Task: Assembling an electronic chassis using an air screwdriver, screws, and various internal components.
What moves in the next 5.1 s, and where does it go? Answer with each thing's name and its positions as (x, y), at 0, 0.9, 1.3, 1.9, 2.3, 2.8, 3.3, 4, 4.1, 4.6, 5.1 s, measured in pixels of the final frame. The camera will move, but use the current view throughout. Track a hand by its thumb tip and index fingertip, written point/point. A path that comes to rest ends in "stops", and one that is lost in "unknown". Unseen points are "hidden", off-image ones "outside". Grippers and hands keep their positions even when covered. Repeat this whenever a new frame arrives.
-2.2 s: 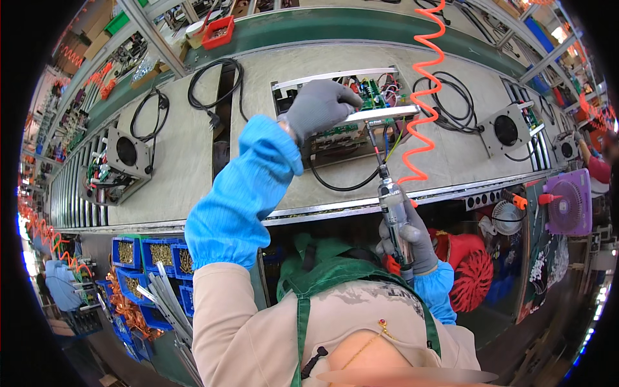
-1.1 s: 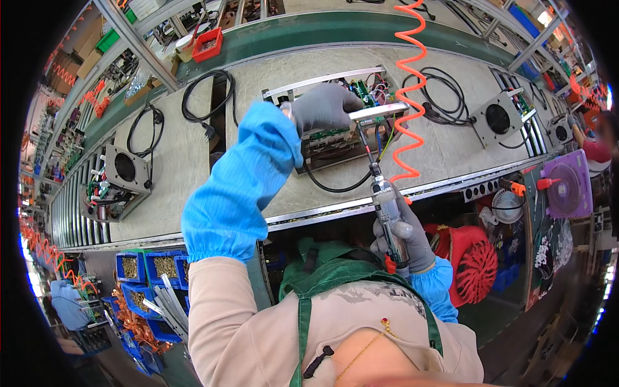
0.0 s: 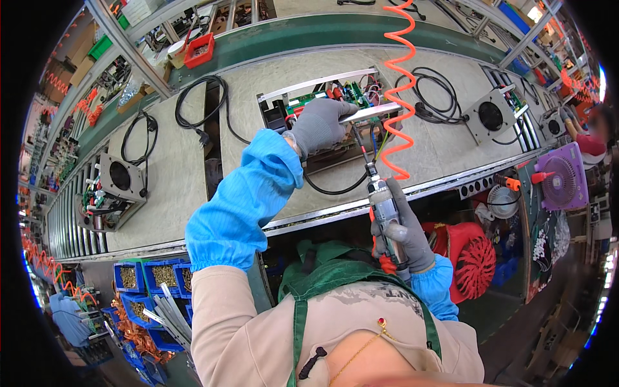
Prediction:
silver air screwdriver: (384, 205) (387, 202) (392, 197) (360, 226) (352, 235) (351, 243) (371, 235) (367, 226) (365, 225) (345, 238) (368, 220)
brass screw: hidden hidden hidden hidden hidden (276, 214) (294, 208) (287, 202) (286, 201) (265, 208) (308, 147)
orange spiral air hose: (399, 95) (402, 85) (405, 73) (403, 81) (400, 84) (409, 92) (418, 86) (415, 78) (411, 80) (410, 91) (412, 90)
left hand: (340, 126)/(354, 108) (287, 144)/(278, 124) (288, 141)/(278, 129) (202, 267)/(192, 265) (196, 275)/(196, 273) (270, 221)/(276, 208) (290, 211)/(295, 201) (227, 262)/(219, 249) (207, 308)/(197, 305) (212, 313)/(207, 315) (235, 194)/(234, 186)
right hand: (388, 234)/(387, 182) (397, 226)/(391, 181) (401, 217)/(396, 172) (385, 230)/(361, 232) (378, 241)/(358, 239) (376, 268)/(341, 223) (392, 261)/(360, 213) (394, 246)/(355, 209) (391, 246)/(354, 208) (369, 264)/(335, 220) (381, 249)/(365, 197)

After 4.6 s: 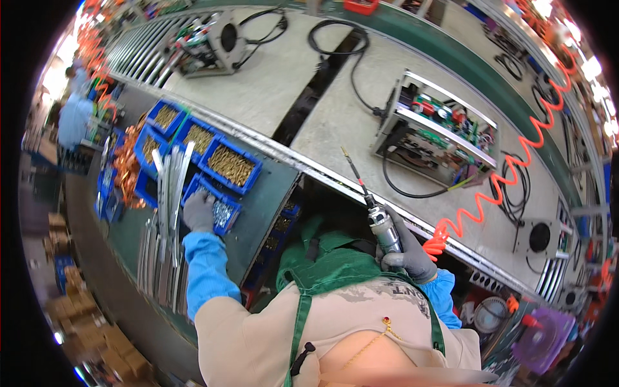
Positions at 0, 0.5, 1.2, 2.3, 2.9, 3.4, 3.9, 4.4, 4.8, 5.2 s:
silver air screwdriver: (383, 227) (411, 229) (395, 216) (389, 207) stops
open metal chassis with green circuit board: (438, 132) (438, 132) (440, 139) (442, 142) stops
brass screw: (344, 152) (416, 137) (419, 135) (423, 132) hidden hidden hidden hidden hidden hidden
orange spiral air hose: (516, 163) (516, 164) (502, 164) (491, 155) (497, 153) (495, 154) (495, 152) (495, 149) (491, 145) (492, 144)
left hand: (211, 198)/(205, 196) (337, 120)/(338, 114) (405, 107)/(409, 101) (425, 113)/(425, 108) (424, 119)/(426, 120) (412, 123)/(423, 123) (419, 130)/(434, 119) (417, 130)/(434, 120) (421, 126)/(437, 120) (424, 122)/(432, 127)
right hand: (386, 262)/(385, 208) (404, 258)/(421, 211) (370, 231)/(413, 204) (374, 221)/(406, 199) (377, 219)/(408, 197) (383, 223)/(409, 200) (391, 231)/(412, 200) (379, 225)/(413, 202) stops

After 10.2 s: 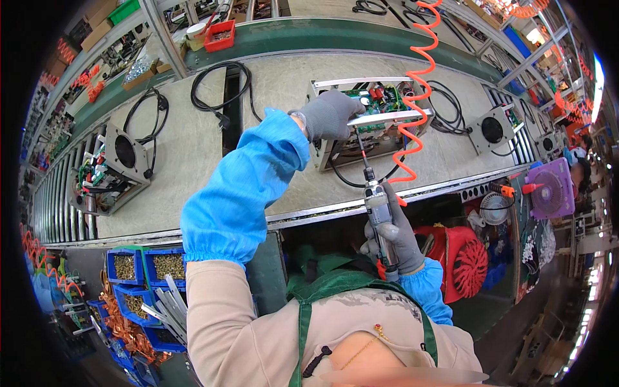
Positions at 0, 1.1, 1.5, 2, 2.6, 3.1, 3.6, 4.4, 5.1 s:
silver air screwdriver: (378, 207) (431, 185) (432, 148) stops
open metal chassis with green circuit board: (368, 118) (379, 111) (360, 114) (336, 103) (342, 107) (326, 130) (336, 119) (355, 104) (355, 104)
coiled black power cord: (221, 87) (221, 87) (221, 87) (221, 87) (221, 87) (221, 87) (221, 87) (268, 188) (327, 171)
orange spiral air hose: (418, 100) (480, 96) (430, 52) stops
left hand: (343, 128)/(360, 112) (342, 132)/(356, 114) (303, 96)/(302, 92) (319, 137)/(300, 131) (322, 70)/(324, 66) (267, 105)/(258, 98) (267, 126)/(254, 120) (322, 191)/(311, 185) (369, 209)/(364, 190)
right hand: (381, 230)/(384, 188) (434, 201)/(433, 187) (405, 137)/(410, 123) (353, 79)/(349, 73) (360, 165)/(367, 149) (387, 158)/(394, 135) (371, 173)/(386, 126) (365, 174)/(360, 157) (389, 163)/(370, 155)

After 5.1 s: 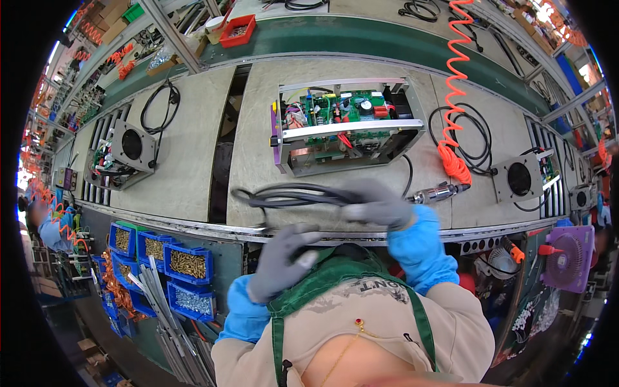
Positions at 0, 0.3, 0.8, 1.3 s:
coiled black power cord: (300, 196) (394, 91) (397, 105) (426, 112)
left hand: (314, 257)/(316, 234) (296, 233)/(302, 223) (328, 240)/(331, 231) (336, 252)/(338, 242)
right hand: (347, 214)/(331, 197) (466, 85)/(454, 78) (429, 121)/(427, 120) (445, 116)/(441, 122)

